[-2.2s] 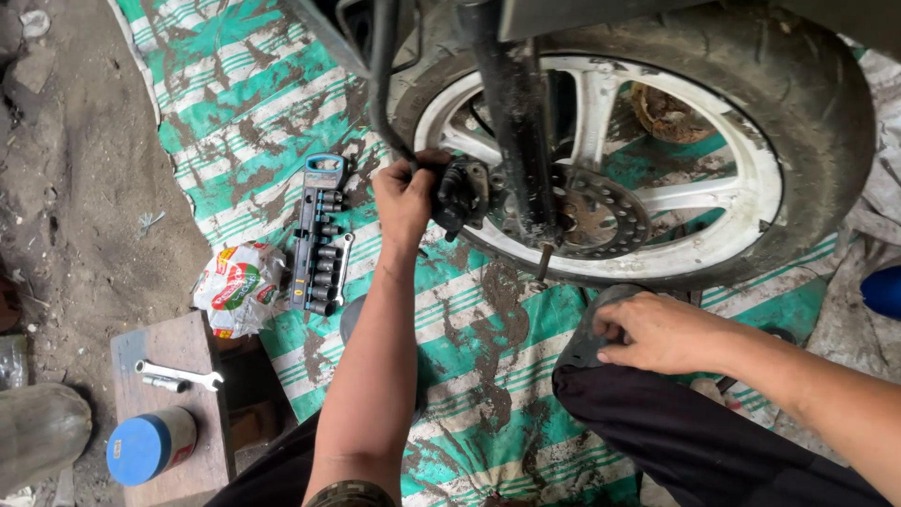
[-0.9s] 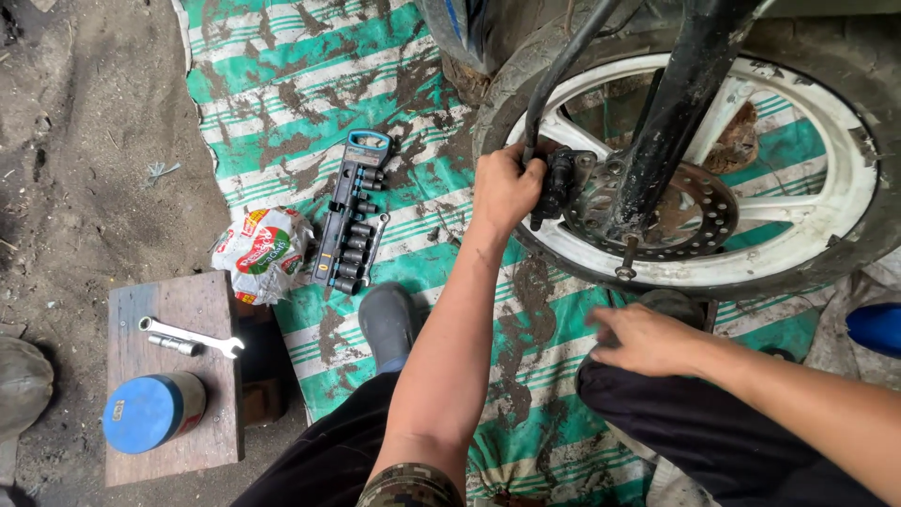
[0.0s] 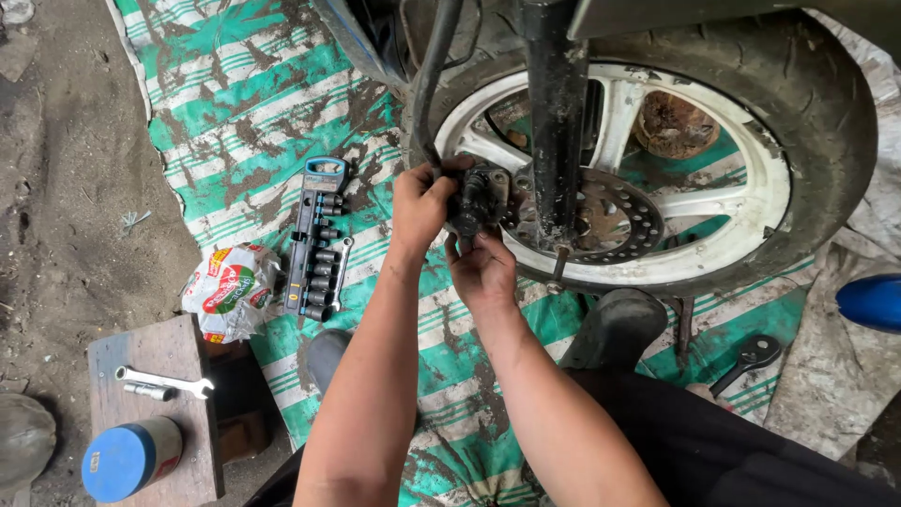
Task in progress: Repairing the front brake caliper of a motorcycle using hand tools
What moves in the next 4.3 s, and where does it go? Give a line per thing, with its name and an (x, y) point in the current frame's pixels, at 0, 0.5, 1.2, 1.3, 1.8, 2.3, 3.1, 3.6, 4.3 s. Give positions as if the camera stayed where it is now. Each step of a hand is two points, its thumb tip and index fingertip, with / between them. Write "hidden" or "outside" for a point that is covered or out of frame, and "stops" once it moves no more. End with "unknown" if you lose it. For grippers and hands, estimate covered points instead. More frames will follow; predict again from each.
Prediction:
right hand: (480, 233)/(491, 225) (483, 221)/(488, 218) (484, 227)/(492, 220) (485, 226)/(493, 217) (492, 222)/(494, 212) (492, 226)/(490, 215) (494, 232)/(496, 225) (494, 233)/(497, 225) (498, 256)/(500, 228)

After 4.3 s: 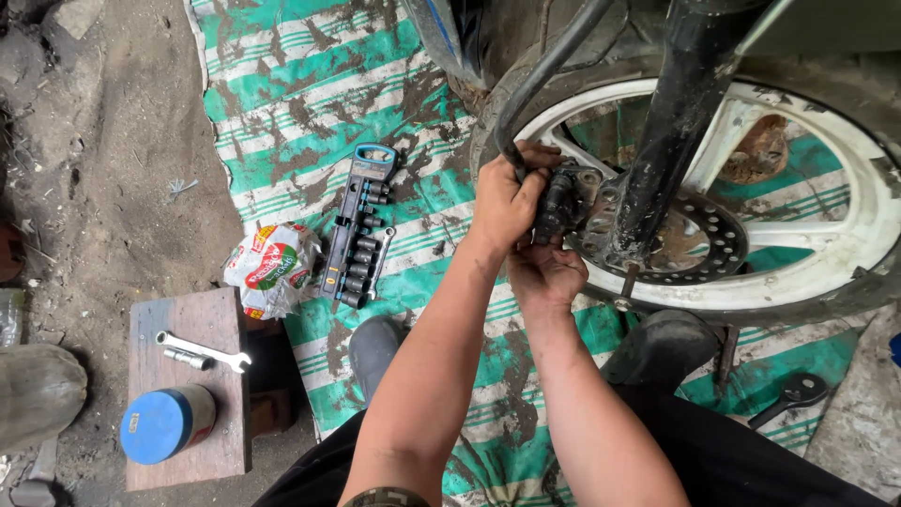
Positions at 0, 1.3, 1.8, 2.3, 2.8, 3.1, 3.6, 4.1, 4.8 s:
black brake caliper: (562, 201) (558, 207) (558, 204) (549, 197) (547, 195) (544, 195) (553, 194) (561, 195) (568, 192)
left hand: (543, 168)/(558, 162) (552, 170)/(544, 185) (541, 166)/(536, 190) (531, 158)/(541, 149) (542, 157)/(541, 162) (550, 156)/(540, 181) (554, 153)/(543, 186) (542, 155)/(529, 195) (554, 178)/(538, 161)
right hand: (558, 256)/(563, 228) (552, 246)/(553, 224) (561, 236)/(558, 212) (559, 230)/(562, 220) (559, 241)/(559, 227) (555, 252)/(554, 231) (518, 308)/(506, 294) (741, 504)/(705, 453) (812, 470)/(771, 404)

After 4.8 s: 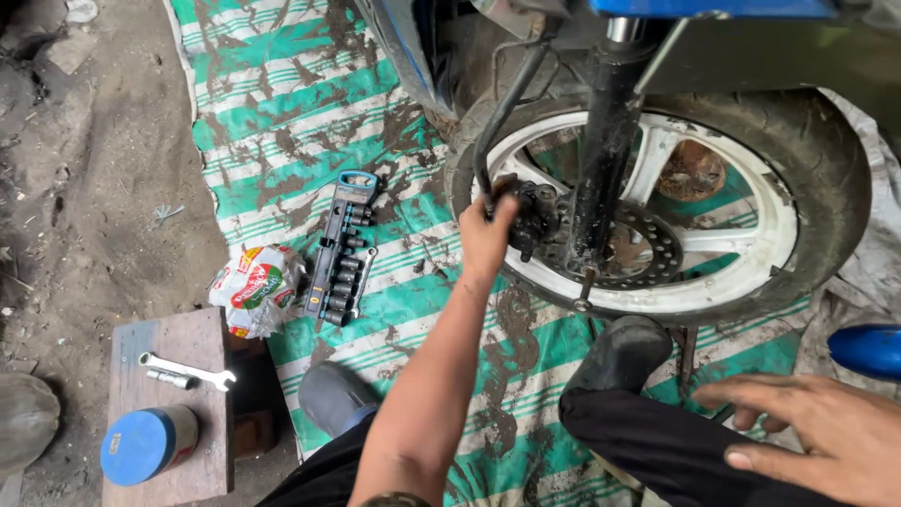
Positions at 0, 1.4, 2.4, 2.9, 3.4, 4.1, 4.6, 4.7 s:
black brake caliper: (529, 215) (535, 223) (535, 212) (536, 214) (540, 214) (554, 210) (576, 200) (569, 202)
left hand: (516, 203)/(503, 189) (544, 238)/(532, 203) (546, 230)/(533, 192) (552, 239)/(531, 195) (557, 238)/(534, 195) (562, 237)/(537, 188) (565, 232)/(543, 185) (553, 234)/(535, 180)
right hand: (742, 455)/(709, 401) (750, 444)/(726, 391) (751, 439)/(731, 388) (743, 440)/(718, 391) (698, 428)/(688, 391) (540, 386)/(535, 357) (547, 281)/(549, 271) (548, 283)/(548, 269)

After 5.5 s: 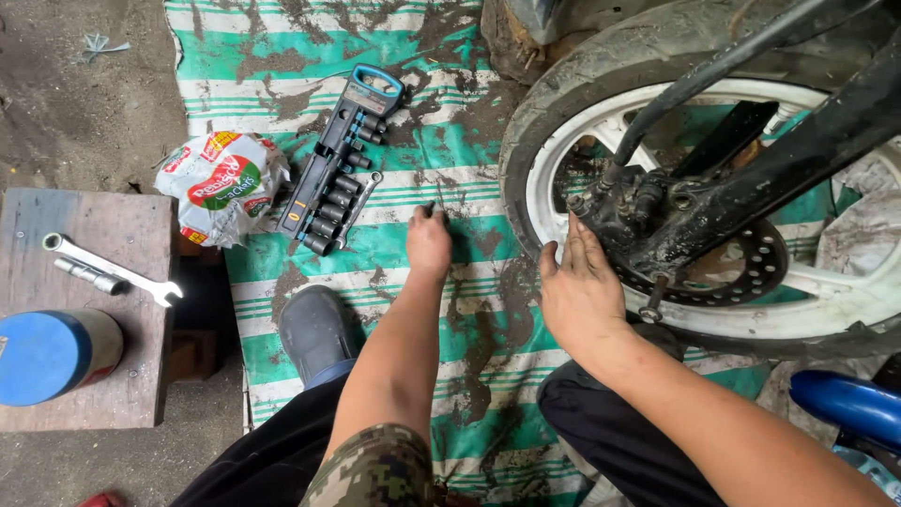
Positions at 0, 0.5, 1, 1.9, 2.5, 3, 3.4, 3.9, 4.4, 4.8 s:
black brake caliper: (626, 204) (628, 196) (634, 184) hidden hidden (636, 191) (640, 183) (634, 177) stops
caliper mounting bolt: (428, 210) (482, 207) (608, 201) hidden hidden hidden hidden (688, 174) (682, 164) (683, 165)
left hand: (437, 221)/(441, 218) (423, 235)/(430, 233) (608, 205)/(607, 183) (672, 196)/(671, 182) (675, 193)/(673, 181) (657, 223)/(613, 164) (650, 211)/(618, 163) (649, 204)/(622, 155) (651, 199)/(611, 152) (645, 195)/(608, 152)
right hand: (539, 293)/(553, 246) (540, 288)/(557, 240) (588, 222)/(577, 210) (597, 216)/(581, 204) (592, 215)/(573, 203) (561, 266)/(562, 260) (721, 181)/(736, 153) (693, 185)/(699, 169) (682, 190)/(686, 161) (683, 195)/(689, 172)

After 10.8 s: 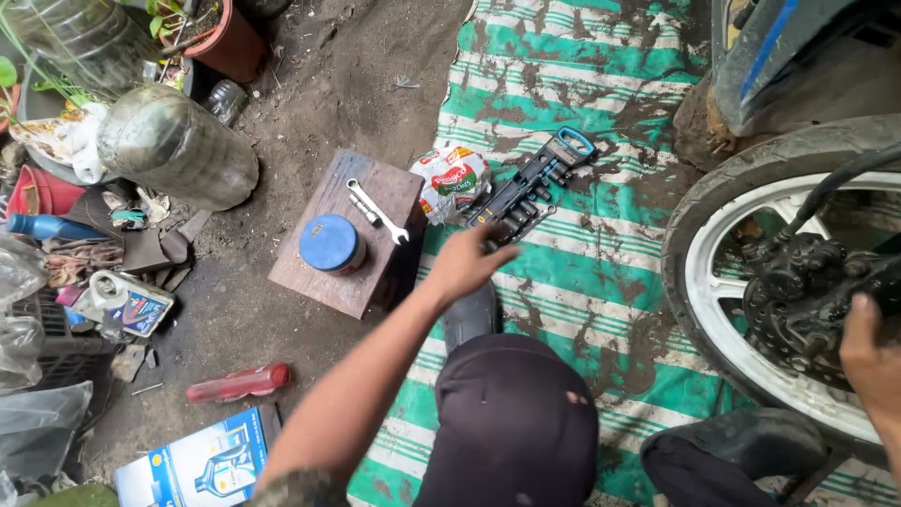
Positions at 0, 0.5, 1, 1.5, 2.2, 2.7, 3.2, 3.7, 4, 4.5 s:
black brake caliper: (802, 275) (802, 275) (802, 275) (802, 275) (802, 275) (802, 275) (802, 275) (802, 275) (802, 275) (811, 295)
silver socket with extension: (363, 208) (363, 208) (469, 248) (607, 301) (624, 390) (646, 402) (728, 388) (751, 394) (752, 380) (750, 370)
caliper mounting bolt: hidden hidden hidden hidden (591, 242) (598, 274) (682, 346) (750, 353) (771, 350) (775, 343)
left hand: (516, 259)/(507, 245) (372, 221)/(364, 209) (352, 213)/(329, 205) (563, 284)/(550, 249) (585, 247)/(584, 247) (599, 287)/(597, 272) (675, 359)/(678, 349) (694, 338)/(710, 336) (693, 324)/(700, 321) (774, 321)/(761, 266)
right hand: (859, 302)/(857, 344) outside/(804, 506) outside (648, 366)/(636, 349) (603, 389)/(598, 388) (625, 375)/(622, 382) (700, 351)/(709, 349) (746, 364)/(759, 363) (775, 356)/(780, 361) (787, 346)/(764, 354)

